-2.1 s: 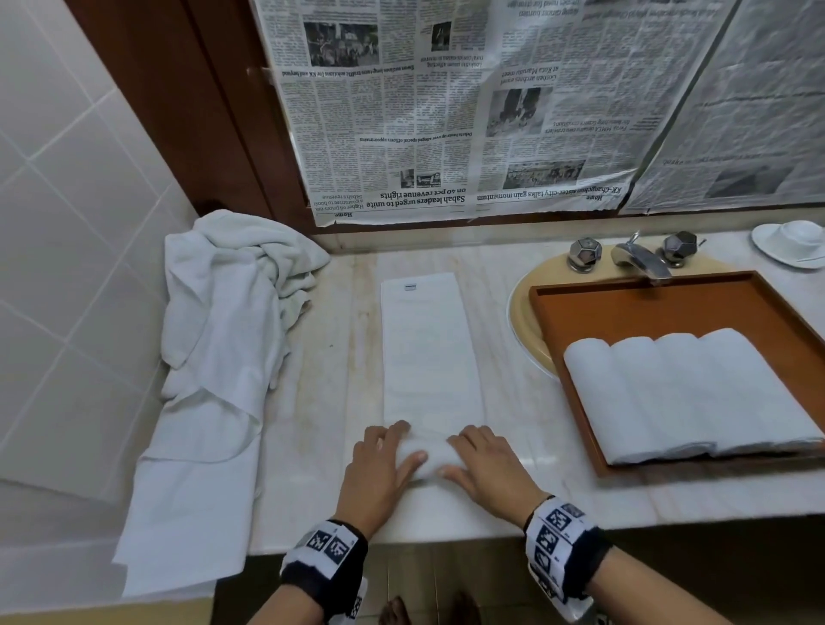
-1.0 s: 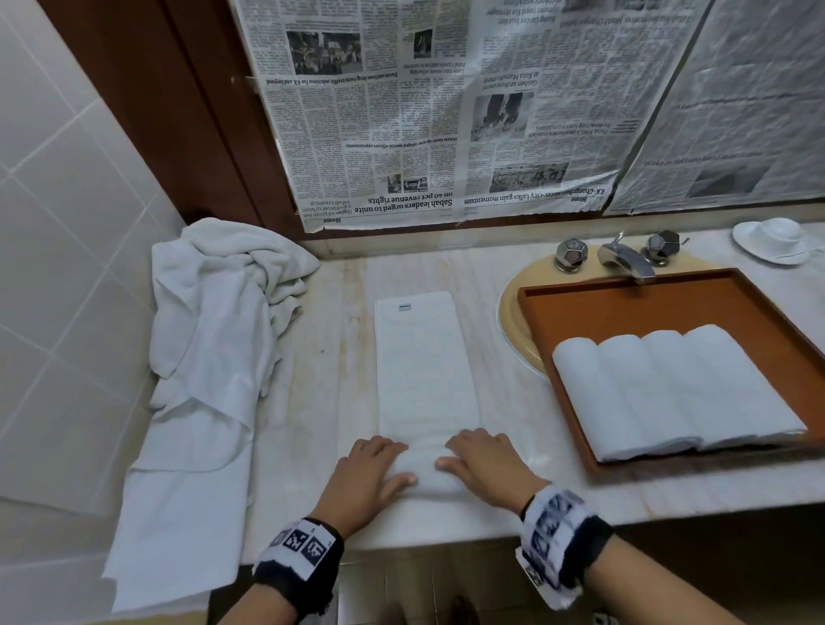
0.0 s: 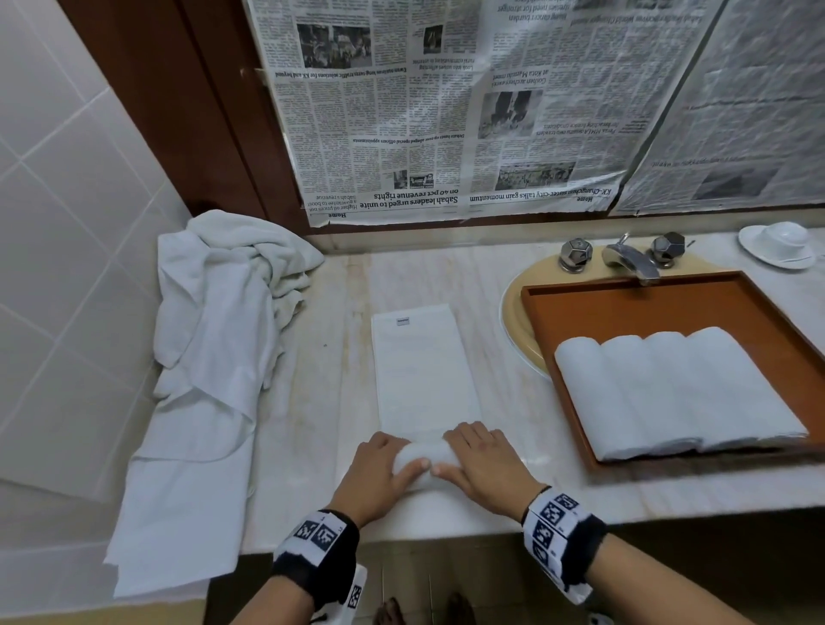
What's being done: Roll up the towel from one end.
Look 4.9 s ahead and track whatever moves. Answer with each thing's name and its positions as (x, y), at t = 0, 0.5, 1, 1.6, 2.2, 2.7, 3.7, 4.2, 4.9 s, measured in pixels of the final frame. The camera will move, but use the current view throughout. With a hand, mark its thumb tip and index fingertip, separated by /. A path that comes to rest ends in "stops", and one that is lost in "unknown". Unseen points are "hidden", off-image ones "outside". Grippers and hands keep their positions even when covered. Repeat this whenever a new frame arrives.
white hand towel: (425, 397) (431, 399) (430, 408) (431, 407) (431, 406) (432, 425) (439, 439) (439, 446) (438, 426)
left hand: (425, 460)/(415, 447) (420, 443)/(407, 436) (430, 482)/(414, 441) (436, 483)/(417, 433) (427, 473)/(415, 415) (429, 457)/(419, 433) (432, 481)/(423, 422) (444, 472)/(429, 424) (446, 447)/(420, 384)
right hand: (432, 464)/(449, 448) (439, 481)/(447, 445) (440, 473)/(444, 458) (439, 438)/(448, 437) (432, 459)/(442, 422) (428, 478)/(455, 446) (442, 464)/(455, 445) (448, 474)/(459, 432) (461, 453)/(460, 394)

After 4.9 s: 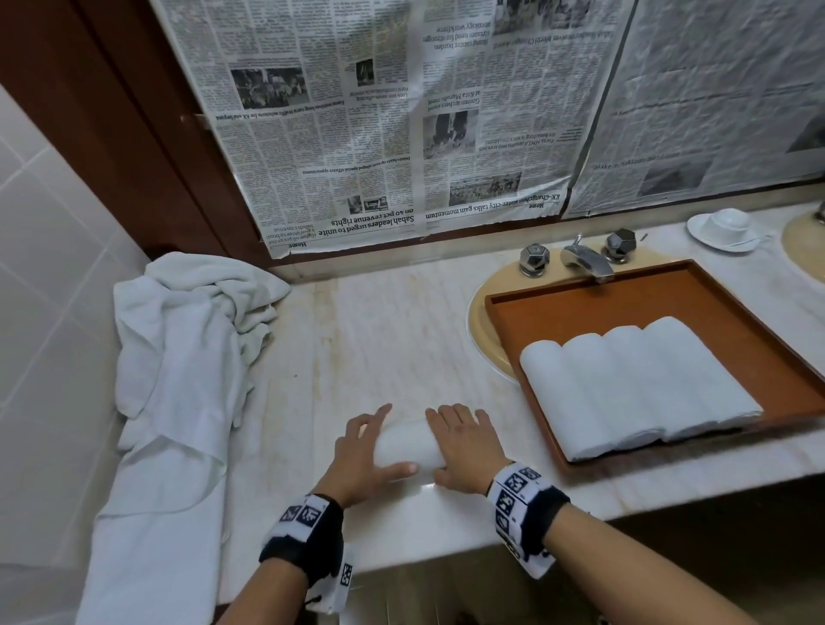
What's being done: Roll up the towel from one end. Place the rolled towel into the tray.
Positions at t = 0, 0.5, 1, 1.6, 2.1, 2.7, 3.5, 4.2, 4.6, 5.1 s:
white hand towel: (410, 446) (419, 466) (470, 505) (518, 509) (679, 439) (757, 368) (718, 356) (728, 372) stops
left hand: (418, 466)/(389, 405) (410, 501)/(406, 446) (439, 537)/(447, 471) (493, 547)/(503, 486) (671, 452)/(675, 400) (766, 361)/(751, 334) (716, 338)/(730, 318) (726, 349)/(737, 320) (733, 352)/(738, 318) (723, 346)/(724, 309)
right hand: (435, 470)/(431, 410) (440, 502)/(450, 447) (473, 543)/(498, 480) (550, 562)/(559, 495) (747, 485)/(754, 419) (817, 401)/outside (746, 369)/(782, 368) (758, 385)/(778, 386) (763, 388)/(791, 368) (770, 391)/(789, 379)

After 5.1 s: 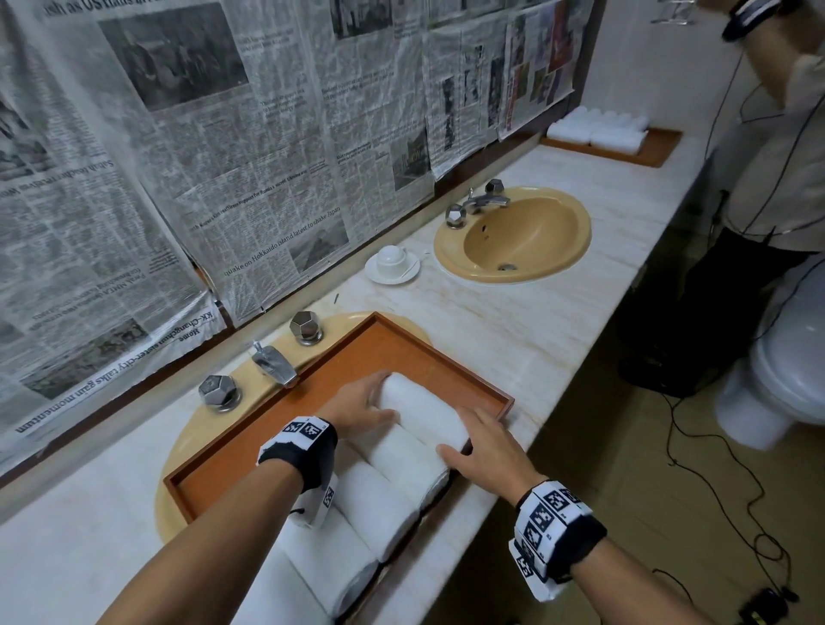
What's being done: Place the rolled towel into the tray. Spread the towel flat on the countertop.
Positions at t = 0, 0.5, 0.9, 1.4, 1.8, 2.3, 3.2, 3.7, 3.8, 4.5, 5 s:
left hand: (398, 412)/(389, 368) (384, 413)/(376, 384) (384, 414)/(377, 394) (376, 420)/(360, 385) (212, 576)/(198, 520) outside outside unknown
right hand: (439, 443)/(454, 413) (444, 447)/(452, 420) (445, 448)/(453, 426) (438, 448)/(457, 403) (284, 573)/(309, 492) outside outside outside outside outside unknown

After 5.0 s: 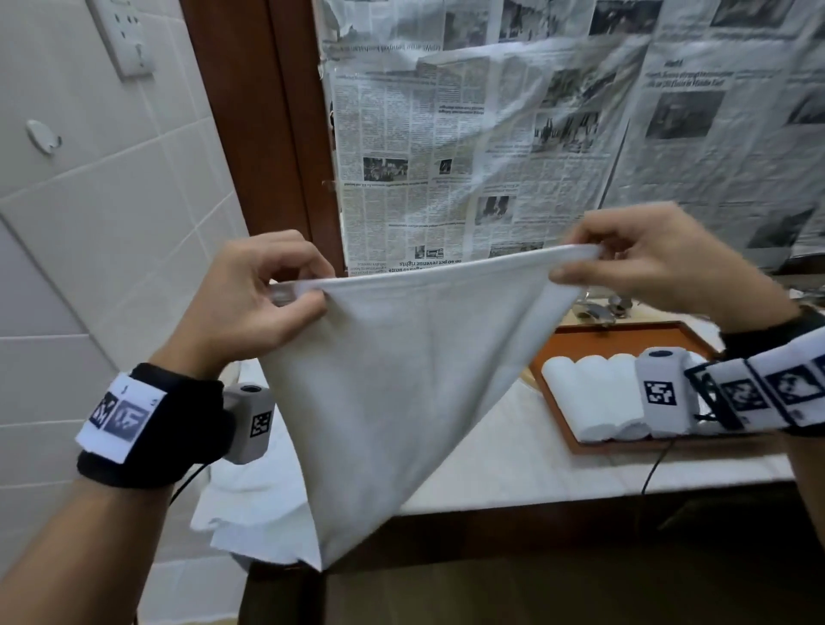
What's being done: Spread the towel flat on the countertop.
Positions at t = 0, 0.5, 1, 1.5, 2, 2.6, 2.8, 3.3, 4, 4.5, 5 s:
white hand towel: (393, 380) (454, 477) (441, 441) (429, 419) (419, 418) (421, 423) (425, 434) (424, 452) stops
left hand: (315, 290)/(327, 293) (368, 378)/(358, 385) (346, 356)/(343, 352) (328, 263)/(327, 271) (329, 277)/(329, 284) (353, 285)/(355, 289) (361, 301)/(363, 306) (362, 327)/(365, 331) (384, 330)/(378, 320) (421, 389)/(415, 376) (438, 404)/(427, 391)
right hand: (555, 275)/(572, 272) (556, 358)/(564, 357) (578, 324)/(582, 324) (554, 262)/(551, 263) (528, 278)/(528, 279) (498, 279)/(499, 280) (492, 294)/(492, 296) (473, 315)/(472, 317) (468, 318)/(472, 308) (450, 381)/(454, 371) (467, 407)/(467, 393)

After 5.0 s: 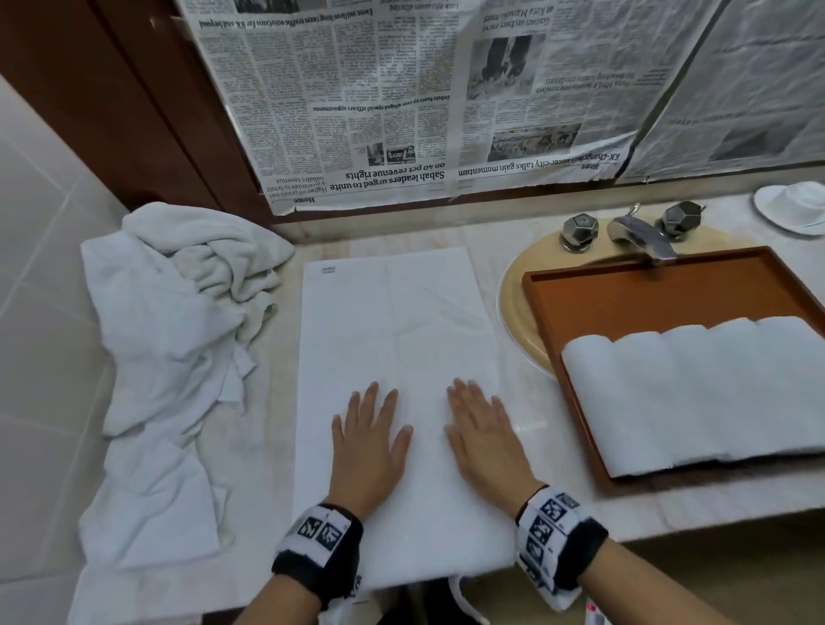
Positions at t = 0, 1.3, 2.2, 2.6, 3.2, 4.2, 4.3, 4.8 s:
white hand towel: (400, 412) (401, 393) (400, 401) (400, 391) (409, 394) stops
left hand: (407, 430)/(394, 390) (434, 521)/(427, 466) (437, 523)/(427, 467) (437, 521)/(427, 467) (431, 525)/(424, 471) (393, 491)/(389, 445) (398, 482)/(395, 436) (381, 428)/(375, 394)
right hand: (450, 426)/(451, 389) (514, 529)/(509, 509) (539, 567)/(538, 565) (541, 544)/(541, 527) (502, 539)/(502, 489) (418, 498)/(417, 449) (409, 479)/(408, 435) (432, 425)/(432, 408)

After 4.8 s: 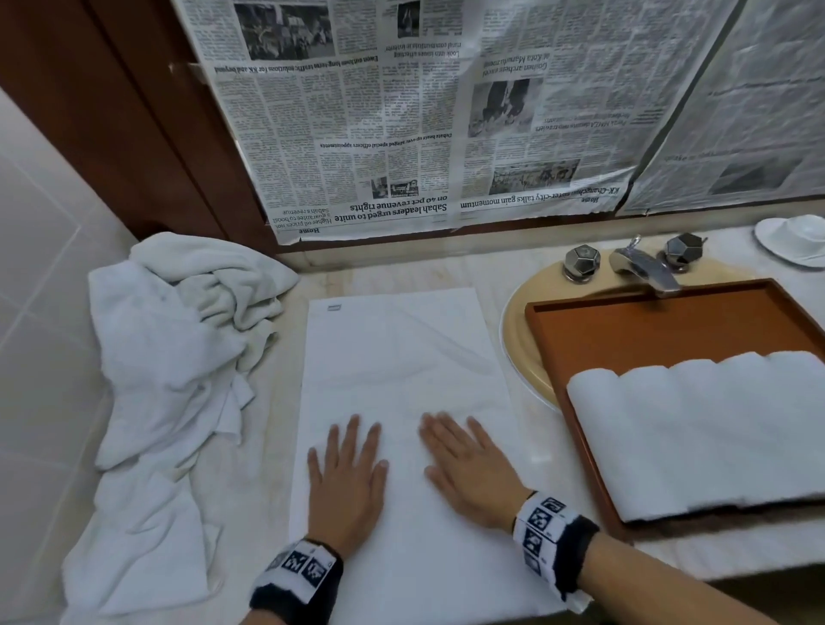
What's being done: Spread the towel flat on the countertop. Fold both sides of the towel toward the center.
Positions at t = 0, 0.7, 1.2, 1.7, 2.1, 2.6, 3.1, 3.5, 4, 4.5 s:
white hand towel: (406, 445) (406, 445) (406, 445) (406, 445) (406, 445) (406, 445) (410, 434) (415, 422) (392, 404) (388, 410)
left hand: (381, 463)/(375, 427) (392, 353)/(390, 329) (347, 322)/(331, 302) (357, 319)/(344, 298) (414, 307)/(405, 291) (487, 300)/(469, 293) (471, 296)/(469, 297) (469, 281)/(471, 280) (384, 270)/(385, 269) (331, 299)/(325, 305)
right hand: (434, 461)/(433, 442) (404, 349)/(404, 324) (437, 307)/(444, 285) (449, 302)/(456, 280) (483, 353)/(493, 346) (483, 407)/(496, 390) (491, 416)/(506, 406) (508, 383)/(513, 373) (412, 350)/(413, 350) (343, 394)/(342, 394)

